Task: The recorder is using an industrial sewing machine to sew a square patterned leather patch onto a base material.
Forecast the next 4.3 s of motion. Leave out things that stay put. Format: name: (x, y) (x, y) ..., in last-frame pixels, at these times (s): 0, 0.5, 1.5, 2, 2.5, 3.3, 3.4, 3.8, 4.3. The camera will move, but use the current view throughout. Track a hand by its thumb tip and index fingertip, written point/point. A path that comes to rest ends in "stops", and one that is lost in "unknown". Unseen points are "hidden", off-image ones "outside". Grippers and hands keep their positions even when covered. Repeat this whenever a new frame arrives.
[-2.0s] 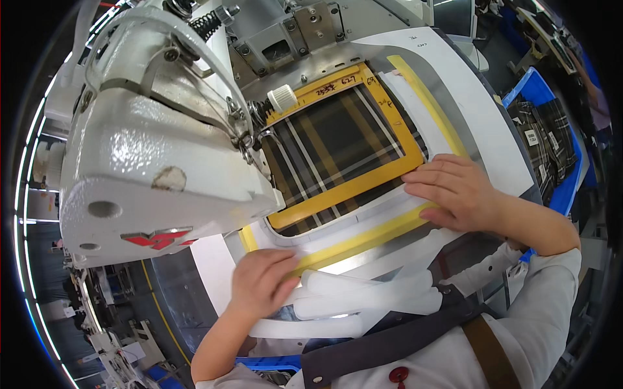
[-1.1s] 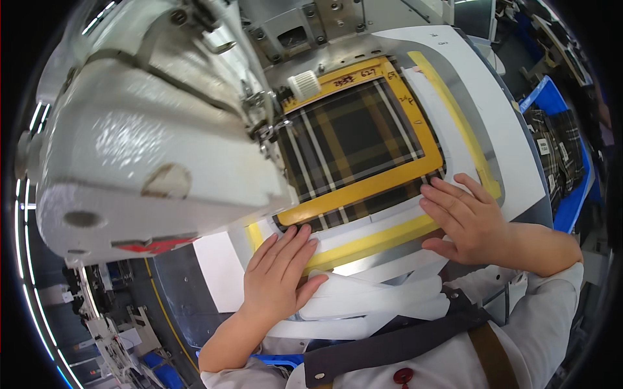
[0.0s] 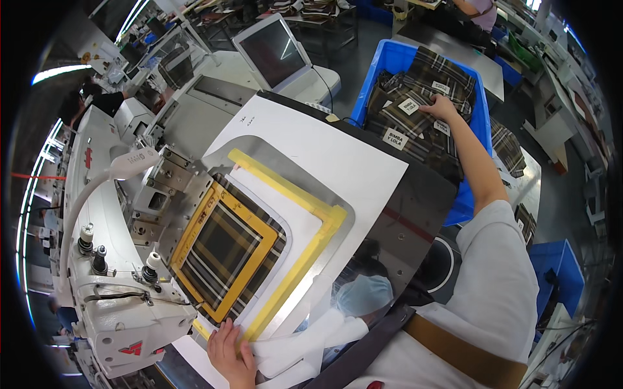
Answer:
plaid patch with white label: (414, 109) (360, 126) (208, 256) (208, 266) (216, 260) (210, 263) stops
left hand: (241, 339)/(235, 330) (285, 333)/(264, 312) (195, 288)/(192, 277) (200, 284)/(193, 275) (210, 292)/(198, 281) (196, 287)/(192, 279) (194, 286)/(189, 277) (196, 288)/(192, 279) (197, 279)/(198, 272)
right hand: (419, 109)/(430, 105) (394, 144)/(364, 125) (230, 218)/(226, 218) (246, 301)/(226, 296) (248, 317)/(227, 308) (243, 312)/(227, 304) (244, 312)/(227, 305) (245, 310)/(228, 304) (240, 300)/(228, 295)

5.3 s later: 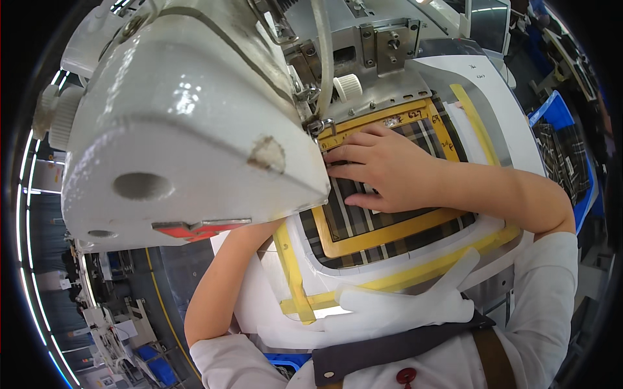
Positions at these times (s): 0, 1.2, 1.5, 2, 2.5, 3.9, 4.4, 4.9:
plaid patch with white label: (382, 183) (398, 216) (401, 213) (398, 214) (401, 214) (395, 209) (380, 208) (367, 208)
left hand: (294, 183)/(291, 157) (355, 250)/(364, 218) (352, 251)/(362, 218) (353, 251)/(363, 219) (367, 253)/(370, 215) (427, 237)/(421, 191) (412, 239)/(419, 212) (397, 258)/(407, 233)
right hand: (352, 199)/(334, 173) (446, 202)/(442, 170) (444, 204)/(442, 171) (443, 206)/(440, 171) (443, 206)/(442, 172) (439, 208)/(432, 178) (441, 250)/(434, 230) (433, 243)/(422, 228)

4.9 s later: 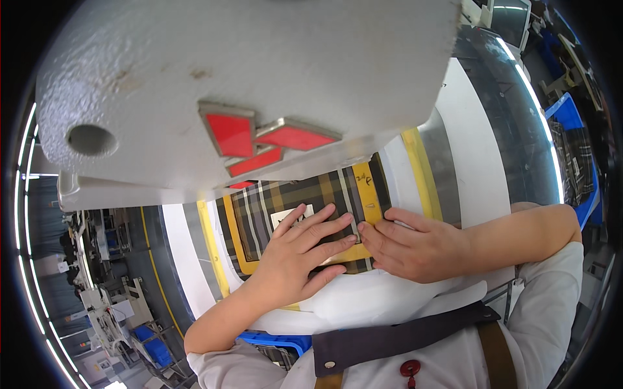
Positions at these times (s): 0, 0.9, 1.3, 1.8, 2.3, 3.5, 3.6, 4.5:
plaid fabric base panel: (356, 265) (356, 265) (356, 265) (337, 215) (295, 219) (369, 233) (258, 326) hidden
plaid patch with white label: (297, 209) (248, 218) (323, 204) (301, 205) (277, 206) (365, 255) (242, 322) hidden
white interfacing strip: hidden hidden hidden hidden hidden hidden (434, 297) (276, 378)
left hand: (339, 268)/(351, 240) (324, 234)/(334, 207) (315, 220)/(312, 194) (318, 231)/(302, 210) (364, 316)/(385, 296) (306, 311)/(342, 291) (171, 343)/(171, 327) outside/(284, 309)
right hand: (386, 255)/(373, 236) (368, 226)/(357, 205) (373, 214)/(365, 196) (378, 202)/(375, 185) (380, 194)/(370, 182) (445, 386)/(453, 368) (460, 306)/(465, 272) (323, 368)/(306, 378)

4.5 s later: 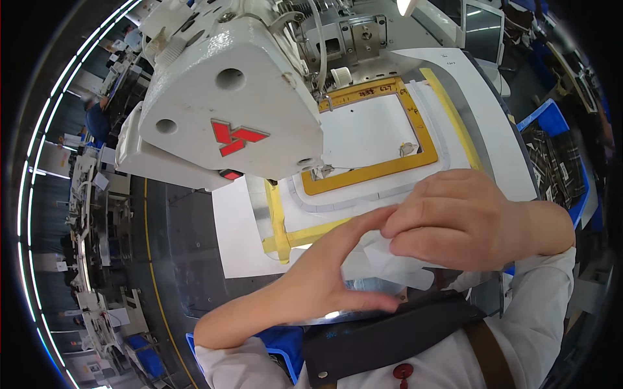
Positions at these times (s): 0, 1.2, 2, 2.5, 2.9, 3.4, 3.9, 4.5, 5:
white interfacing strip: (389, 258) (351, 186) (369, 159) (364, 152) (368, 159) stops
plaid fabric base panel: hidden hidden hidden hidden hidden hidden (191, 320) (199, 340) (233, 246)
left hand: (385, 309)/(377, 219) (306, 185)/(306, 179) (342, 224)/(335, 179) (344, 288)/(344, 251) (156, 327)/(155, 327) (259, 298)/(257, 300) (186, 330)/(192, 323) (173, 343)/(179, 333) (254, 236)/(247, 217)
right hand: (419, 246)/(417, 238) (356, 175)/(370, 169) (407, 152)/(428, 146) (397, 155)/(402, 145) (413, 153)/(393, 125) (417, 217)/(397, 181) (422, 294)/(391, 272) (422, 293)/(392, 271) (292, 252)/(257, 257)

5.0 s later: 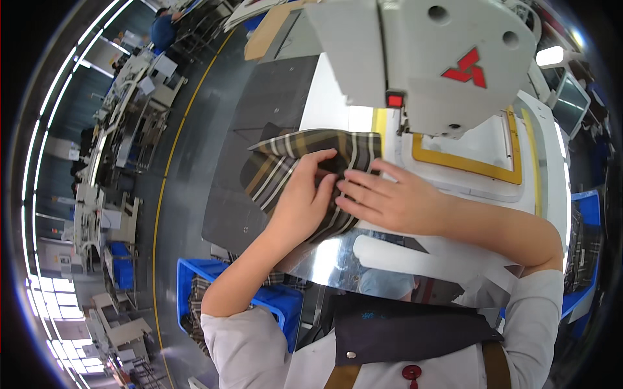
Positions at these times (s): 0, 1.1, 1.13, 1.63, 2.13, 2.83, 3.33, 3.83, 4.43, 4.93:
plaid fabric base panel: (310, 177) (345, 184) (348, 183) (437, 176) (449, 166) (446, 166) (470, 150) stops
left hand: (332, 177)/(332, 155) (358, 113)/(358, 103) (360, 114)/(359, 102) (379, 112)/(380, 90) (383, 109)/(381, 94) (369, 102)/(368, 96) (363, 161)/(366, 151) (402, 223)/(417, 185) (400, 220)/(413, 181) (400, 220)/(411, 183)
right hand: (371, 207)/(337, 198) (409, 204)/(399, 184) (412, 204)/(404, 186) (497, 212)/(497, 205) (528, 167)/(523, 160) (504, 121)/(505, 117) (510, 214)/(515, 193) (487, 242)/(497, 203) stops

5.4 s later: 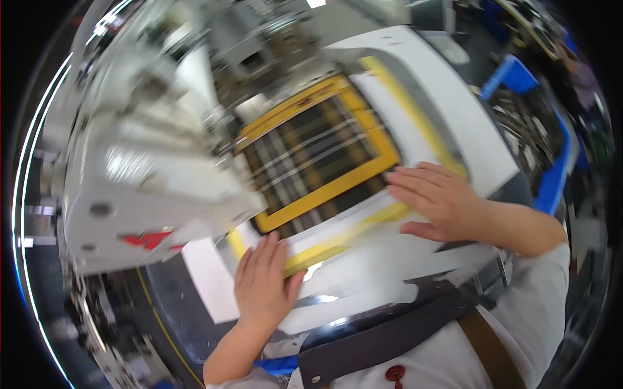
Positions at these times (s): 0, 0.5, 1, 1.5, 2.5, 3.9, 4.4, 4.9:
plaid patch with white label: hidden (508, 147) (543, 106) (363, 232) (314, 149) (315, 147) (315, 140) (313, 140)
left hand: (297, 275)/(282, 247) (372, 280)/(389, 248) (362, 312)/(376, 270) (324, 261)/(328, 251) (261, 187)/(255, 163) (255, 171)/(257, 164) (252, 161)/(254, 157) (245, 162)/(248, 144)
right hand: (401, 229)/(388, 188) (511, 138)/(515, 146) (561, 116)/(555, 105) (391, 173)/(382, 173) (299, 229)/(283, 214) (302, 219)/(288, 206) (301, 208)/(288, 195) (301, 210)/(290, 197)

